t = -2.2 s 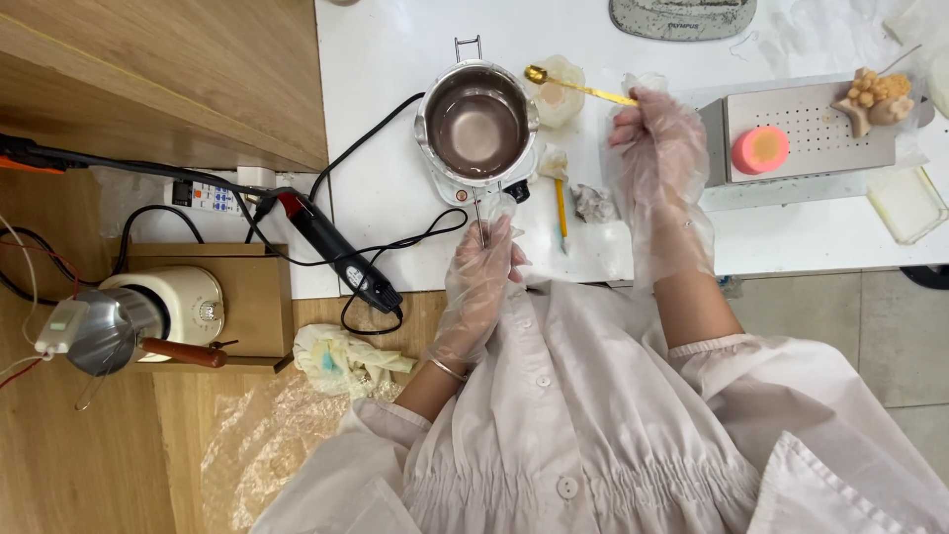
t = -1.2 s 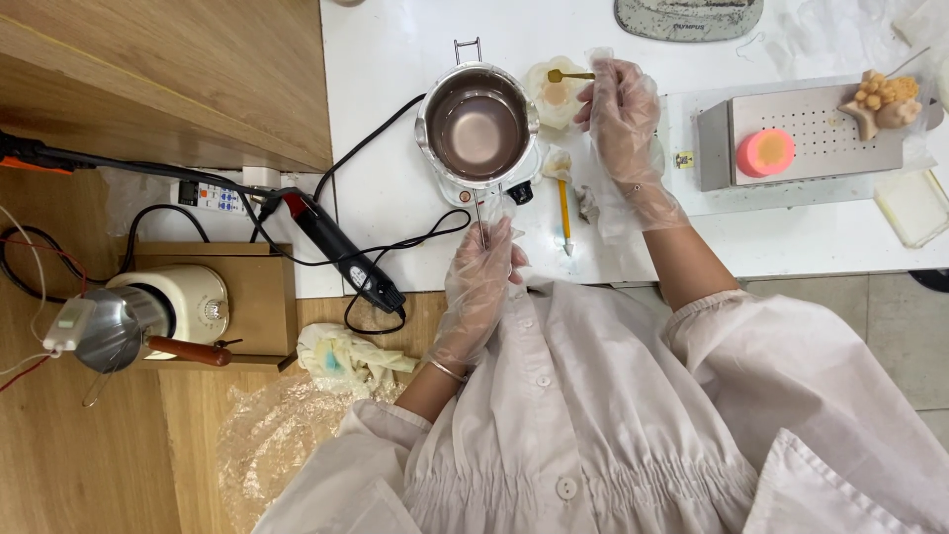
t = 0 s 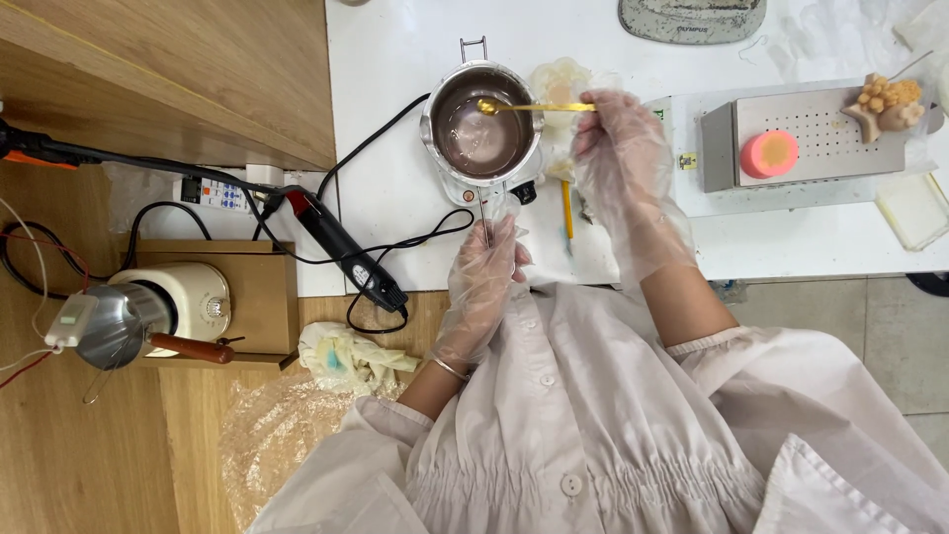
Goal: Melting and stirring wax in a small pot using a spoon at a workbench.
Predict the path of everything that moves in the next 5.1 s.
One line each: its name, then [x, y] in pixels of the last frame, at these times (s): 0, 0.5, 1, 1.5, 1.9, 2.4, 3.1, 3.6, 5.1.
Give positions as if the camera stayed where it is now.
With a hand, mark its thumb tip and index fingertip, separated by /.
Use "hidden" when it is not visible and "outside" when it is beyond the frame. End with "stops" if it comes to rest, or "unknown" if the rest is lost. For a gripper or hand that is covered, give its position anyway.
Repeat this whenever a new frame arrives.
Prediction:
long gold spoon: [540, 107] [602, 83] [591, 77] [600, 42] [521, 116] [516, 128] [605, 87] [596, 88] [513, 133]
right hand: [607, 90]/[596, 96] [656, 71]/[647, 78] [639, 56]/[630, 65] [673, 34]/[651, 37] [564, 92]/[552, 103] [574, 99]/[563, 105] [664, 78]/[653, 82] [651, 75]/[644, 79] [573, 98]/[557, 109]

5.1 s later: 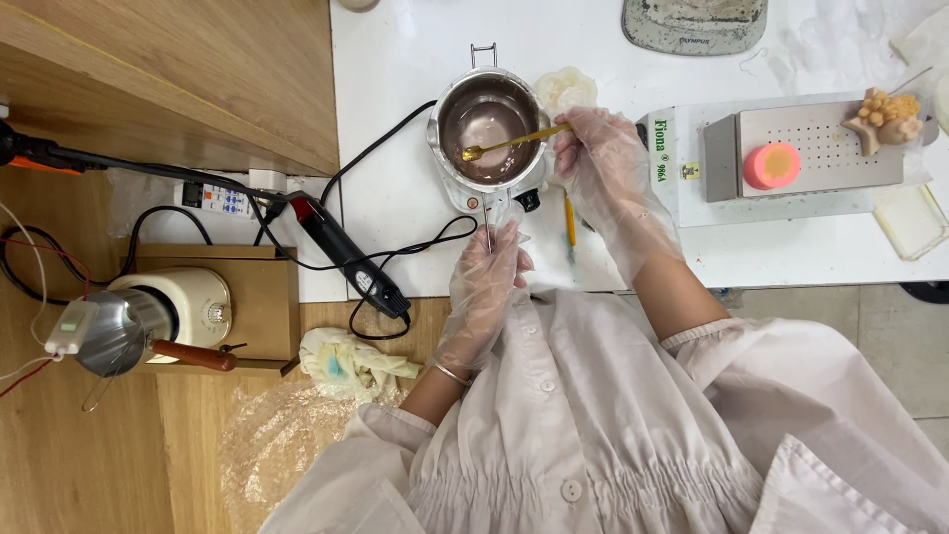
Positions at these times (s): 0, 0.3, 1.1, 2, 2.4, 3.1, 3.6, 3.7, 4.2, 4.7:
long gold spoon: [519, 141] [572, 103] [616, 100] [616, 95] [608, 72] [506, 124] [528, 109] [530, 120] [529, 136] [620, 88]
right hand: [579, 107]/[563, 118] [649, 81]/[630, 90] [671, 93]/[664, 95] [674, 81]/[670, 85] [686, 67]/[675, 74] [550, 90]/[537, 102] [572, 80]/[559, 93] [573, 88]/[561, 101] [590, 104]/[579, 114] [688, 74]/[676, 83]

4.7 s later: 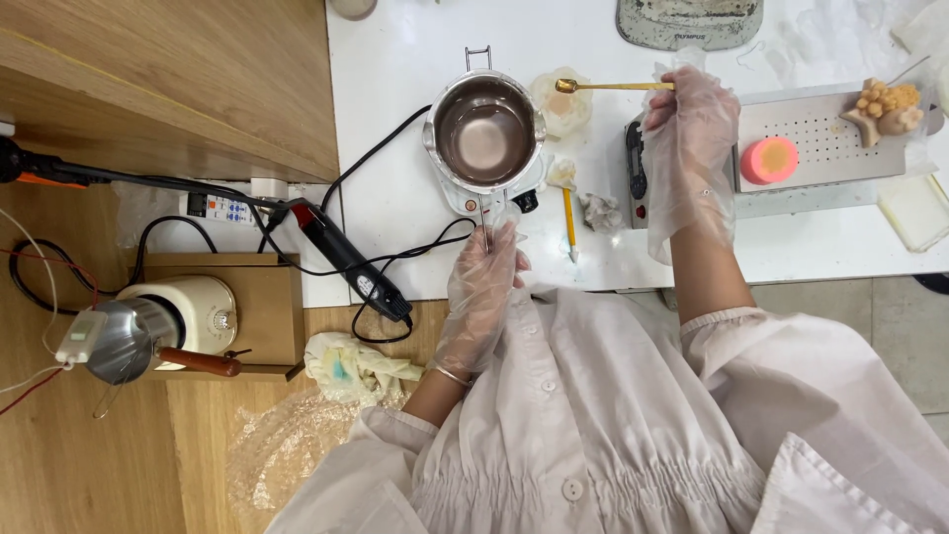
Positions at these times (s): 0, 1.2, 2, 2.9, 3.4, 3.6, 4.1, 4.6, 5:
long gold spoon: [615, 86] [505, 136] [512, 135] [542, 150] [615, 93] [615, 101] [605, 96] [531, 139] [528, 147]
left hand: [513, 229]/[517, 241] [507, 228]/[507, 247] [500, 237]/[498, 247] [505, 236]/[510, 247] stops
right hand: [684, 69]/[671, 79] [558, 129]/[546, 130] [528, 124]/[523, 131] [607, 120]/[587, 134] [684, 75]/[670, 84] [677, 79]/[660, 89] [639, 100]/[626, 102] [574, 118]/[561, 128] [590, 117]/[571, 130]

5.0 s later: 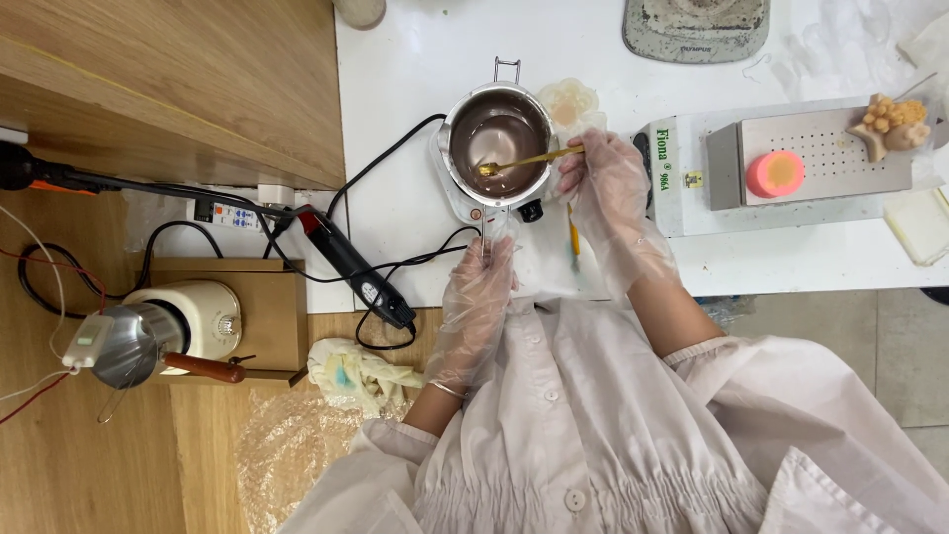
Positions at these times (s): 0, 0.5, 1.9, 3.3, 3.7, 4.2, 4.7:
long gold spoon: [534, 159] [626, 103] [538, 161] [589, 118] [541, 162] [593, 116] [622, 116]
right hand: [596, 130]/[577, 142] [697, 86]/[679, 95] [599, 122]/[583, 138] [654, 120]/[633, 122] [590, 132]/[575, 147] [668, 90]/[650, 102] [687, 93]/[669, 105]

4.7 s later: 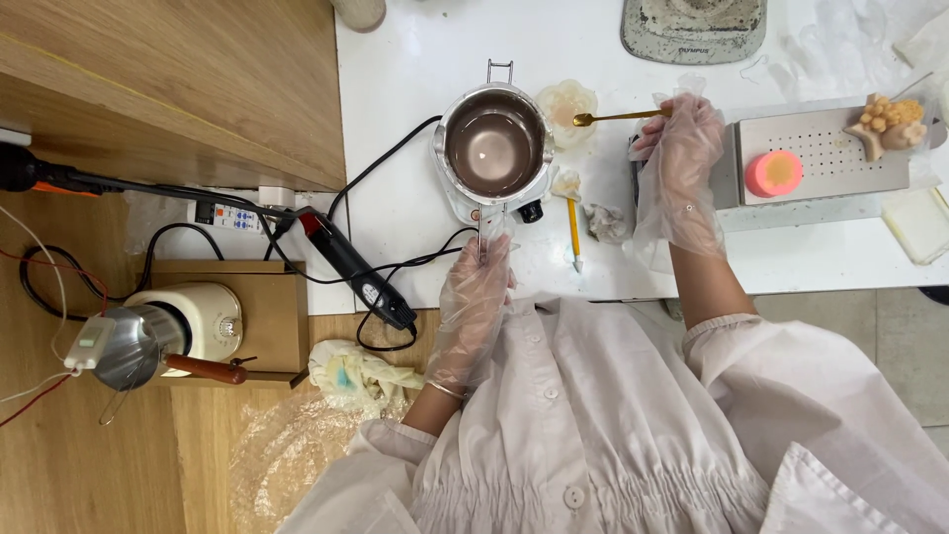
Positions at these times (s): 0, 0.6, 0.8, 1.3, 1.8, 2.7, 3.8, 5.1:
long gold spoon: [621, 116] [609, 109] [568, 129] [540, 157] [620, 100] [592, 102] [620, 98] [555, 134]
right hand: [686, 93]/[668, 104] [657, 115]/[643, 119] [630, 117]/[614, 122] [591, 114]/[580, 132] [698, 68]/[679, 82] [661, 97]/[638, 102] [696, 70]/[678, 82] [591, 106]/[581, 122]

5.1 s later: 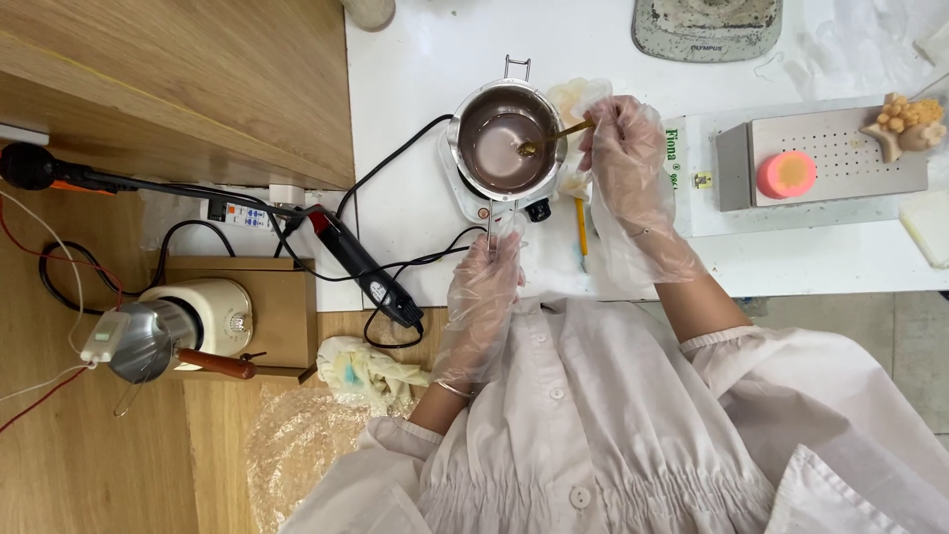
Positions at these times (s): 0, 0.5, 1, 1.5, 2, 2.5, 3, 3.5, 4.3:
long gold spoon: [560, 133] [549, 150] [630, 95] [622, 112] [565, 126] [550, 150] [612, 99] [630, 103] [559, 134]
right hand: [597, 105]/[587, 121] [606, 108]/[590, 128] [709, 64]/[689, 78] [653, 97]/[641, 111] [619, 95]/[602, 109] [607, 105]/[592, 123] [689, 70]/[670, 83] [690, 76]/[673, 87] [602, 100]/[590, 116]

